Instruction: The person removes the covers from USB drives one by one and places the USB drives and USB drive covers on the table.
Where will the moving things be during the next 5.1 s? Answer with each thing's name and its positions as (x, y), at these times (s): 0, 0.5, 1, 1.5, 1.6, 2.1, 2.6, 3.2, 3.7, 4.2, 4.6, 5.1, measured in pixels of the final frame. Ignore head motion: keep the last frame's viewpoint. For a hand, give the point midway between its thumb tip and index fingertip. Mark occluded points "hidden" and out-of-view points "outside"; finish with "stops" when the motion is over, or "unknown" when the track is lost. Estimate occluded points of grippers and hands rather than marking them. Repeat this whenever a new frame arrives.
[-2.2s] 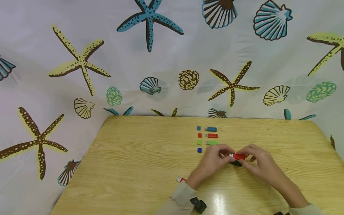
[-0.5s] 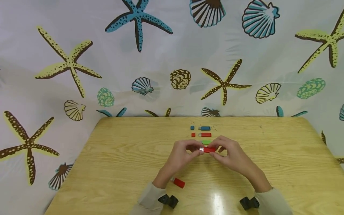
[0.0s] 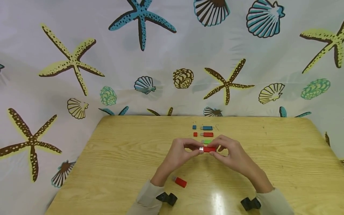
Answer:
red USB drive: (209, 149) (214, 146) (214, 147) (214, 149) (214, 150) (212, 153) (211, 156) (211, 158) stops
clear USB cover: (201, 149) (190, 142) (193, 148) (194, 151) (194, 151) (194, 155) (194, 157) (195, 158) (195, 159) (194, 159) (194, 159) hidden
left hand: (192, 145) (181, 138) (184, 143) (184, 145) (184, 146) (184, 150) (184, 152) (185, 153) (185, 154) (185, 154) (185, 153) (185, 150)
right hand: (196, 146) (202, 143) (201, 144) (202, 145) (201, 145) (199, 148) (198, 152) (198, 153) (198, 154) (198, 154) (198, 153) (202, 152)

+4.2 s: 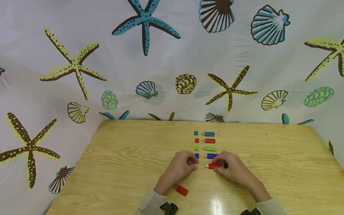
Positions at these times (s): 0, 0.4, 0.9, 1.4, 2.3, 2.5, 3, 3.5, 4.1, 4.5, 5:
black USB drive: (226, 166) (226, 166) (226, 166) (234, 169) (234, 168) (234, 168) (234, 169) (231, 169) (228, 169) (227, 170) (224, 171)
black USB cover: hidden hidden (226, 165) (226, 166) (226, 166) (226, 166) (225, 166) (222, 166) (220, 167) (218, 168) (215, 169)
left hand: (186, 159) (187, 159) (187, 156) (189, 155) (195, 157) (195, 157) (198, 156) (200, 157) (204, 161) stops
right hand: (200, 160) (200, 159) (204, 158) (209, 160) (215, 162) (216, 162) (217, 164) (214, 163) (212, 163) stops

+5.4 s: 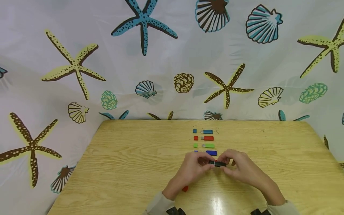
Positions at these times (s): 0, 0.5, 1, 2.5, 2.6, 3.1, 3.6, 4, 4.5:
black USB drive: (220, 164) (218, 161) (215, 163) (213, 166) (214, 166) (214, 167) (226, 161) (228, 157) (226, 158)
black USB cover: (211, 162) (210, 161) (205, 162) (204, 166) (205, 166) (205, 166) (190, 156) (187, 154) (189, 155)
left hand: (202, 158) (200, 156) (197, 157) (195, 160) (196, 161) (196, 161) (184, 152) (179, 149) (181, 151)
right hand: (206, 160) (203, 157) (201, 158) (200, 161) (200, 161) (201, 161) (210, 157) (214, 153) (211, 154)

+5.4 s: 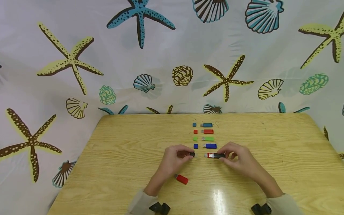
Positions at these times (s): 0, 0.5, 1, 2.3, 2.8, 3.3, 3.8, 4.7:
black USB drive: (219, 156) (217, 158) (217, 160) (215, 163) stops
black USB cover: (192, 155) (194, 158) (194, 160) (195, 164) stops
left hand: (182, 149) (184, 153) (184, 155) (185, 159) (185, 158) (185, 158) (186, 158) (183, 155)
right hand: (206, 151) (204, 154) (203, 156) stops

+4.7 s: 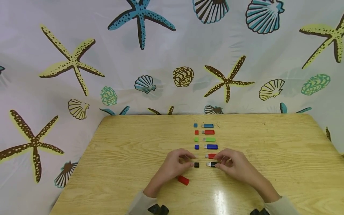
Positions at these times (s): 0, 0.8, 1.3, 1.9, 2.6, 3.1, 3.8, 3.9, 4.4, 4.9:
red USB drive: (183, 180) (183, 180) (183, 180) (185, 179) (193, 172) (198, 166) (201, 166) stops
clear USB cover: hidden hidden (177, 176) (178, 178) (186, 171) (191, 166) (194, 165) stops
left hand: (184, 156) (175, 161) (171, 170) (172, 172) (180, 166) (183, 160) (186, 160) stops
right hand: (202, 158) (194, 158) (189, 162) (182, 167) (182, 166) (186, 161) (190, 161) stops

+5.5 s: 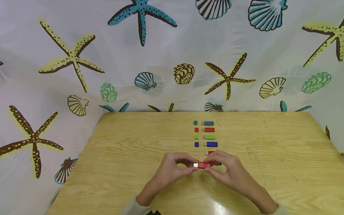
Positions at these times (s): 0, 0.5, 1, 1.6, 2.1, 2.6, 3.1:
red USB drive: (203, 165) (202, 167) (202, 167) (218, 158) (218, 163) (216, 169) (216, 171)
clear USB cover: (195, 165) (195, 166) (195, 166) (180, 154) (185, 160) (191, 167) (194, 170)
left hand: (186, 159) (187, 160) (186, 160) (173, 148) (178, 154) (182, 160) (185, 164)
right hand: (191, 160) (192, 161) (193, 161) (206, 153) (206, 158) (204, 163) (204, 165)

